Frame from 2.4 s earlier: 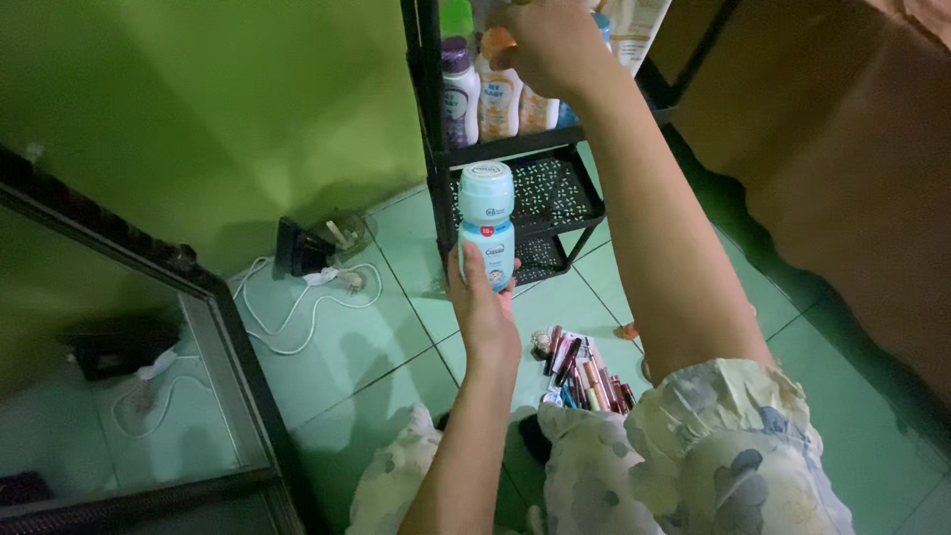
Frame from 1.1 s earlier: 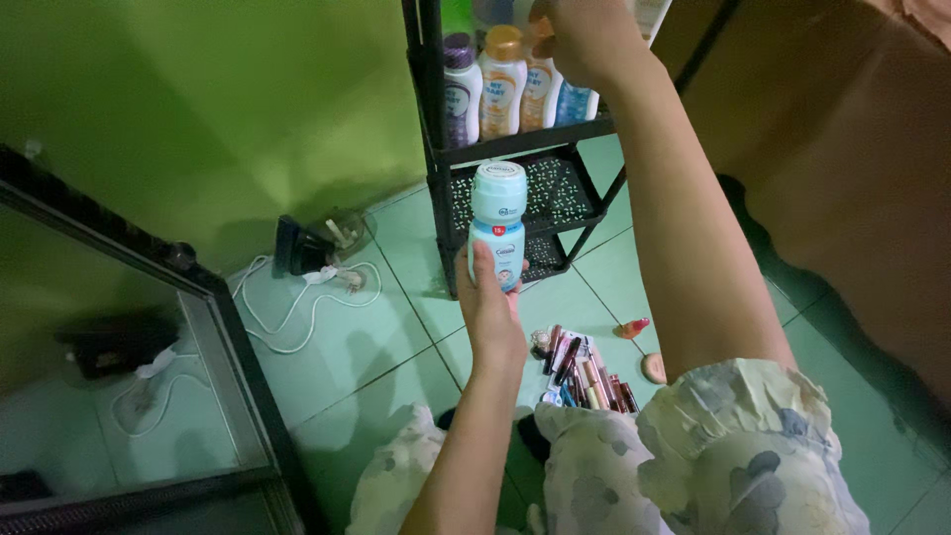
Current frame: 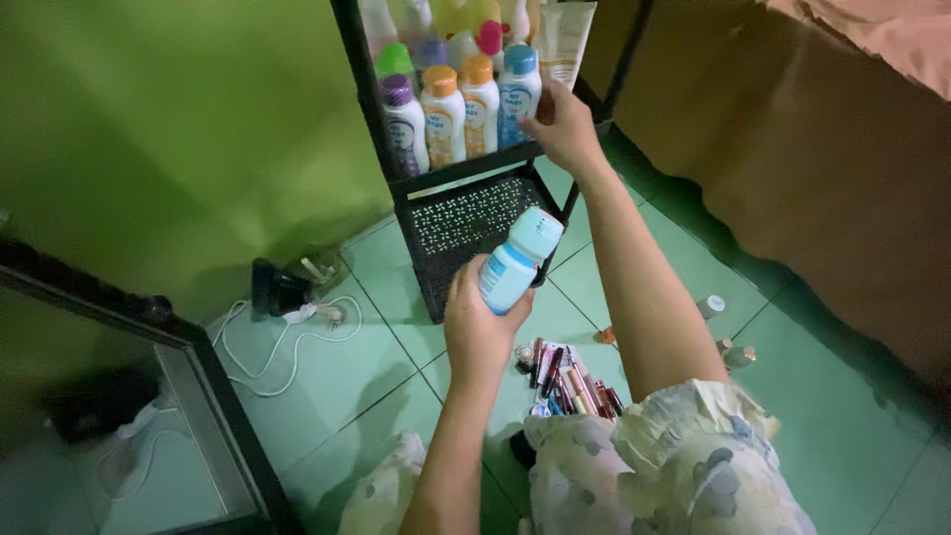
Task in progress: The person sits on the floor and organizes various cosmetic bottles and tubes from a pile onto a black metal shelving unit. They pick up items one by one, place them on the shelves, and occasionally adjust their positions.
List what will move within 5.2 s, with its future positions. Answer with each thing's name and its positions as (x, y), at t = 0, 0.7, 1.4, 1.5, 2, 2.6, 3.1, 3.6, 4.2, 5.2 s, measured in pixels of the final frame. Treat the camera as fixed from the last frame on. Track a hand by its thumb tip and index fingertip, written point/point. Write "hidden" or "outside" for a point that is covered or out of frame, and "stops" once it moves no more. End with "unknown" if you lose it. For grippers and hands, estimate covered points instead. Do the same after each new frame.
light blue baby powder bottle: (519, 260) (526, 263) (527, 263) (531, 263) (529, 266) (536, 264) (534, 264) (536, 265) (537, 264) (519, 261)
right hand: (521, 123)/(535, 90) (515, 128)/(526, 103) (504, 84)/(510, 37) (459, 85)/(450, 35) (409, 99)/(402, 76) (452, 102)/(427, 67) (453, 98)/(431, 69) (469, 96)/(449, 50) (481, 81)/(465, 56) (532, 136)/(540, 92)

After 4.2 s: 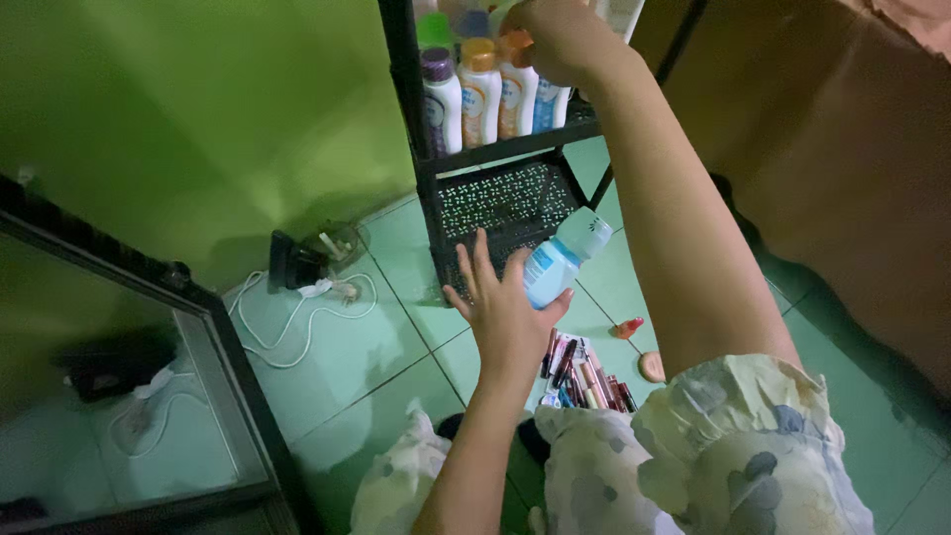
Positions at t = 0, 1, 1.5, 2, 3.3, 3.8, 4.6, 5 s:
light blue baby powder bottle: (565, 257) (550, 256) (553, 255) (532, 235) (524, 245) (497, 252) (607, 168) (612, 51)
left hand: (570, 297)/(526, 253) (553, 292)/(510, 251) (558, 291)/(514, 249) (539, 264)/(491, 227) (532, 274)/(486, 240) (453, 251)/(491, 249) (485, 271)/(492, 261) (507, 262)/(510, 252)
right hand: (517, 62)/(502, 34) (564, 124)/(577, 78) (549, 138)/(564, 90) (580, 180)/(585, 143) (539, 119)/(565, 71) (513, 233)/(491, 239) (572, 178)/(597, 148) (581, 80)/(614, 39)

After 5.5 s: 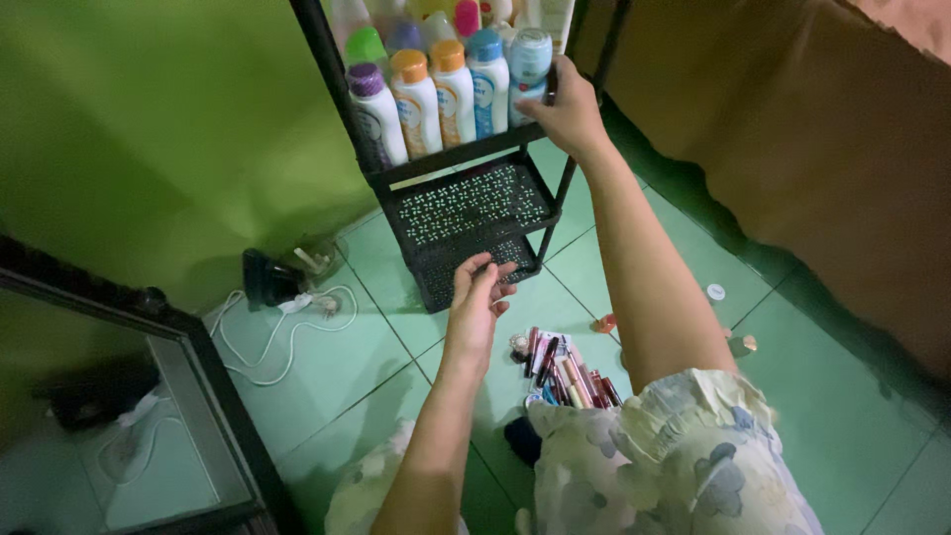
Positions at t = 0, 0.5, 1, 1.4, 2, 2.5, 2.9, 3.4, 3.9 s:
light blue baby powder bottle: (685, 411) (685, 411) (685, 411) (685, 411) (685, 411) (701, 407) (731, 396) (569, 274) (546, 286)
left hand: (488, 268)/(490, 256) (493, 270)/(489, 258) (491, 268)/(488, 257) (479, 276)/(474, 265) (527, 313)/(519, 293) (522, 312)/(513, 287) (524, 313)/(514, 286) (445, 276)/(499, 265) (464, 268)/(496, 268)
right hand: (519, 105)/(540, 63) (520, 112)/(540, 71) (563, 139)/(596, 92) (682, 373)/(707, 365) (672, 419)/(697, 406) (662, 407)/(673, 383) (642, 375)/(662, 348) (550, 236)/(588, 163) (557, 233)/(544, 208)

